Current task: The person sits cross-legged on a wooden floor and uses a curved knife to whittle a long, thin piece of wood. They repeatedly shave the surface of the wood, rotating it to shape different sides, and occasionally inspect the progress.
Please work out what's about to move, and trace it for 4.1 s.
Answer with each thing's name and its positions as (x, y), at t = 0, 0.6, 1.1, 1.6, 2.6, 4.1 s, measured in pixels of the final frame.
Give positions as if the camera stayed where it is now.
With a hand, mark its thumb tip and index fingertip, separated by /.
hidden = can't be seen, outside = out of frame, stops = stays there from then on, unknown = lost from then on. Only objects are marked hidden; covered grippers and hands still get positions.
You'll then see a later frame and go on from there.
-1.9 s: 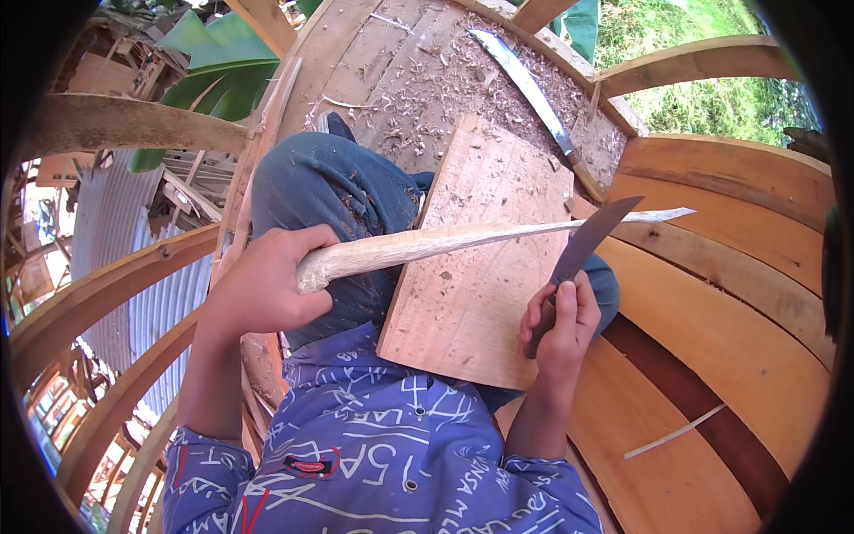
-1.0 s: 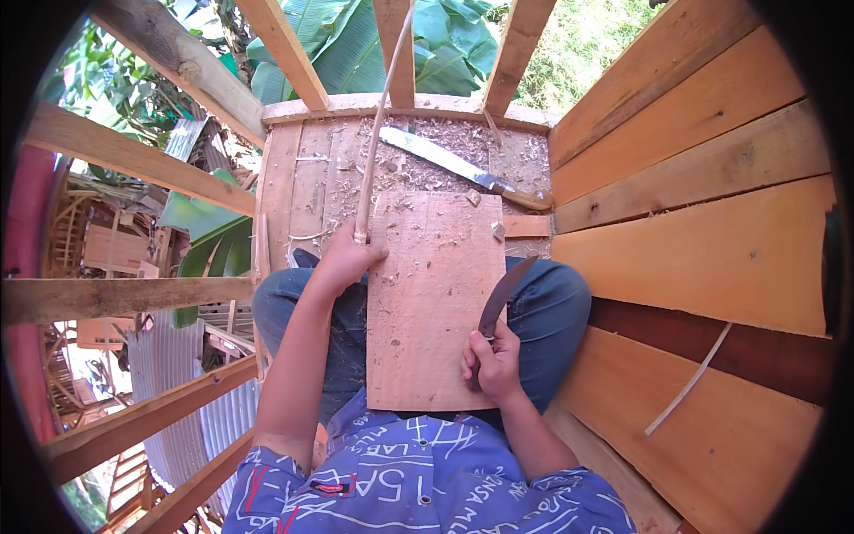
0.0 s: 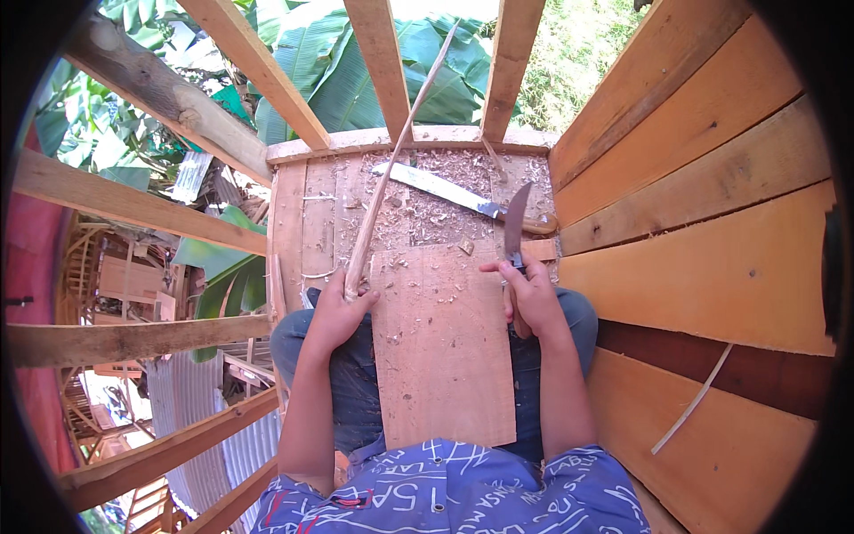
long whittled wooden stick: (396, 151) (517, 184) (519, 202) (520, 216) (483, 219) (464, 299)
short curved knife: (514, 251) (497, 255) (500, 275) (501, 289) (518, 313) (466, 336)
left hand: (375, 294)/(359, 279) (454, 342)/(417, 308) (314, 510)/(280, 437) unknown
right hand: (505, 261)/(494, 257) (466, 292)/(479, 274) (458, 299)/(476, 288) (454, 319)/(473, 305) (519, 332)/(498, 338) (483, 376)/(480, 345)

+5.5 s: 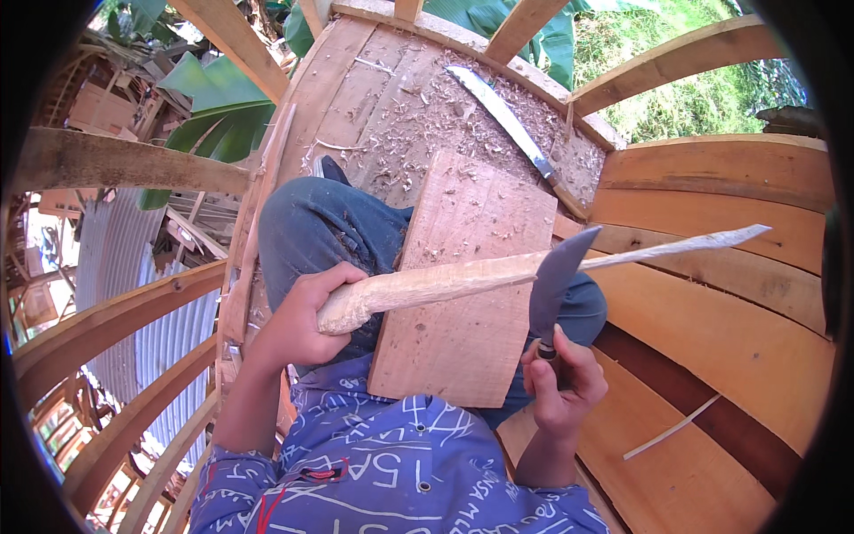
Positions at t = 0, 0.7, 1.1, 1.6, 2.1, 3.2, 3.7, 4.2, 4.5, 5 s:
long whittled wooden stick: (544, 266) (544, 256) (552, 257) (548, 257) (547, 253) (546, 251) (538, 242) (534, 232) (535, 233) (542, 236)
short curved knife: (544, 312) (520, 303) (606, 311) (592, 308) (562, 297) (561, 291) (524, 290) (546, 282) (515, 283) (593, 287)
left hand: (348, 324)/(367, 288) (342, 331)/(366, 288) (353, 308)/(369, 268) (355, 304)/(371, 267) (344, 307)/(371, 265) stops
right hand: (533, 360)/(553, 329) (539, 359)/(555, 323) (573, 361)/(591, 333) (566, 357)/(588, 328) (540, 353)/(556, 321) (547, 343)/(563, 306) (525, 341)/(535, 302) (544, 334)/(562, 296) (511, 340)/(518, 304) (540, 334)/(557, 297)

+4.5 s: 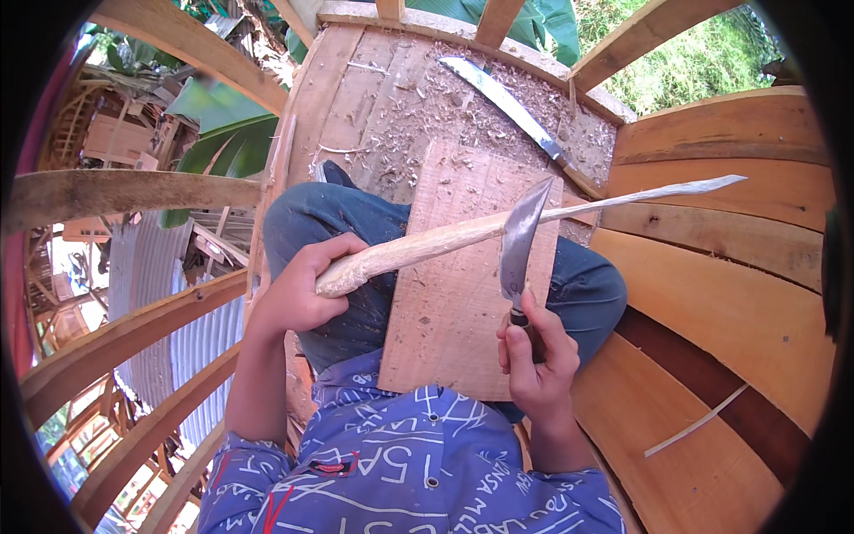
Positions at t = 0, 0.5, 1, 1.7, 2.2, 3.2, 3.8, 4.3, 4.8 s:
short curved knife: (514, 272) (597, 271) (547, 294) (485, 288) (602, 275) (491, 281) (511, 273) (505, 272) (558, 261)
right hand: (513, 332)/(517, 294) (543, 324)/(557, 284) (532, 351)/(545, 309) (508, 348)/(497, 299) (581, 321)/(600, 285) (502, 337)/(507, 304) (514, 330)/(521, 296) (518, 325)/(521, 287) (540, 314)/(557, 275)

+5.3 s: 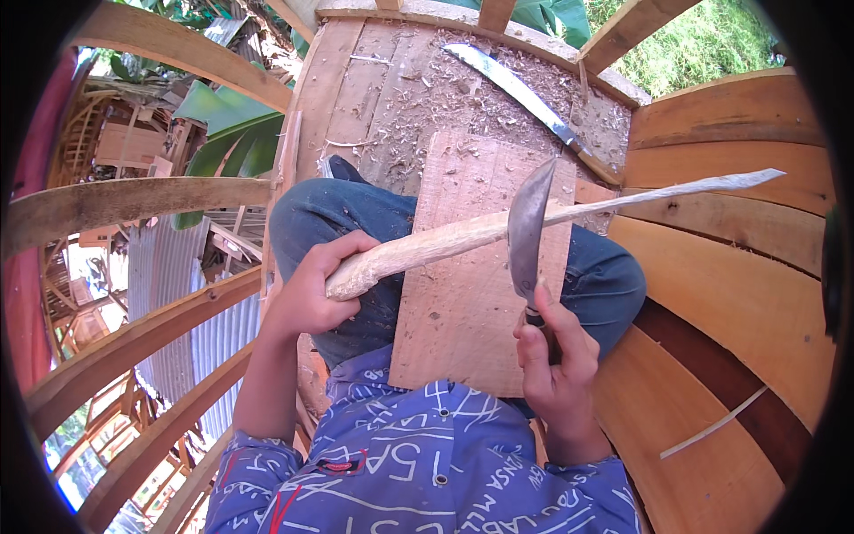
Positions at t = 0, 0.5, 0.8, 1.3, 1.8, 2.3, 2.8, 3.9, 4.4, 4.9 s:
long whittled wooden stick: (552, 214) (555, 204) (551, 204) (544, 194) (543, 182) (553, 194) (550, 190) (545, 209) stops
short curved knife: (524, 264) (591, 270) (523, 251) (516, 250) (593, 241) (558, 243) (597, 253) (585, 251) (591, 262) (525, 246)
right hand: (524, 328)/(533, 286) (561, 328)/(575, 281) (521, 318)/(529, 275) (534, 303)/(526, 253) (601, 292)/(597, 243) (559, 296)/(557, 262) (584, 305)/(591, 270) (584, 300)/(590, 259) (571, 315)/(591, 274) (540, 292)/(534, 256)

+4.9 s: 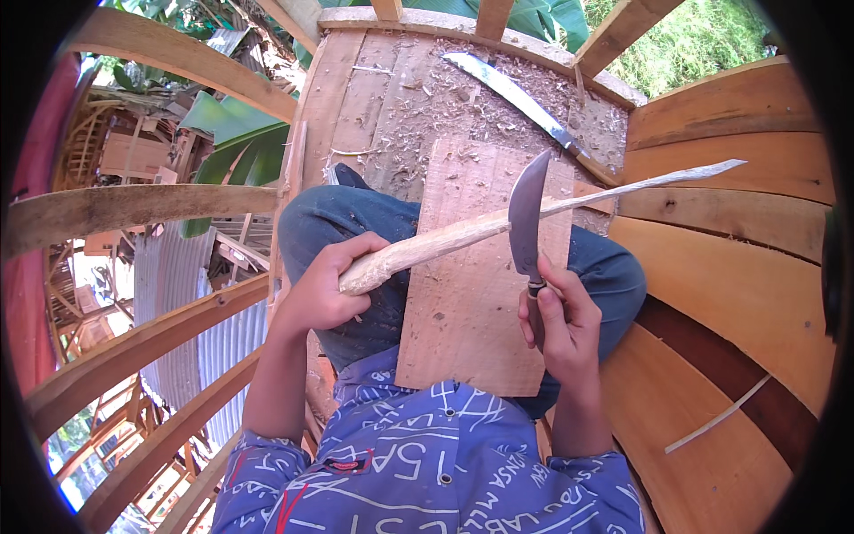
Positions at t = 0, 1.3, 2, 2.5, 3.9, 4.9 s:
short curved knife: (524, 248) (587, 245) (522, 254) (545, 248) (523, 255) (519, 248)
right hand: (540, 292)/(533, 257) (542, 291)/(554, 256) (519, 298)/(530, 265) (526, 295)/(532, 263) (526, 291)/(536, 260) (524, 290)/(534, 255)

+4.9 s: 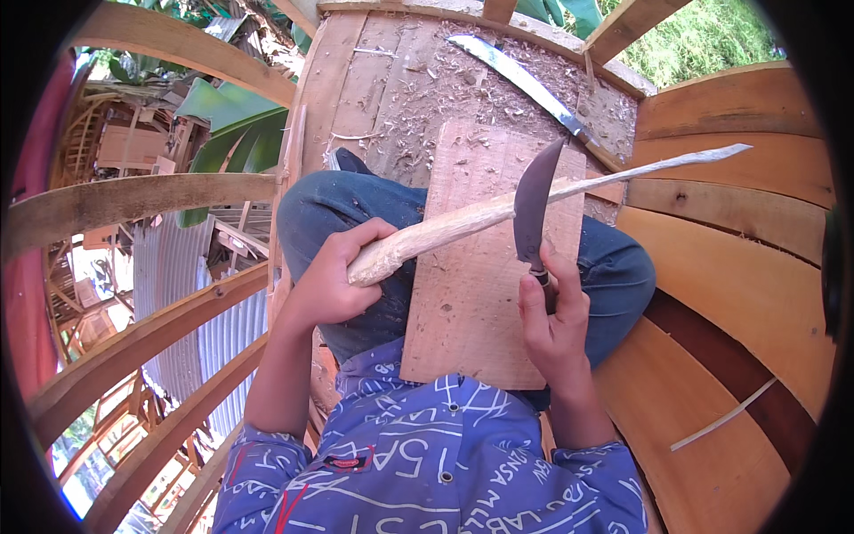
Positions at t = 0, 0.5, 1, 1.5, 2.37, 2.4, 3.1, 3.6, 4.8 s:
short curved knife: (528, 238) (498, 269) (542, 231) (601, 237) (528, 250) (538, 249) (528, 250) (530, 249) (550, 247)
right hand: (533, 282)/(545, 245) (518, 322)/(505, 279) (542, 277)/(550, 242) (567, 282)/(583, 244) (535, 291)/(547, 252) (540, 291)/(553, 251) (535, 293)/(543, 256) (537, 291)/(545, 253) (547, 289)/(556, 252)

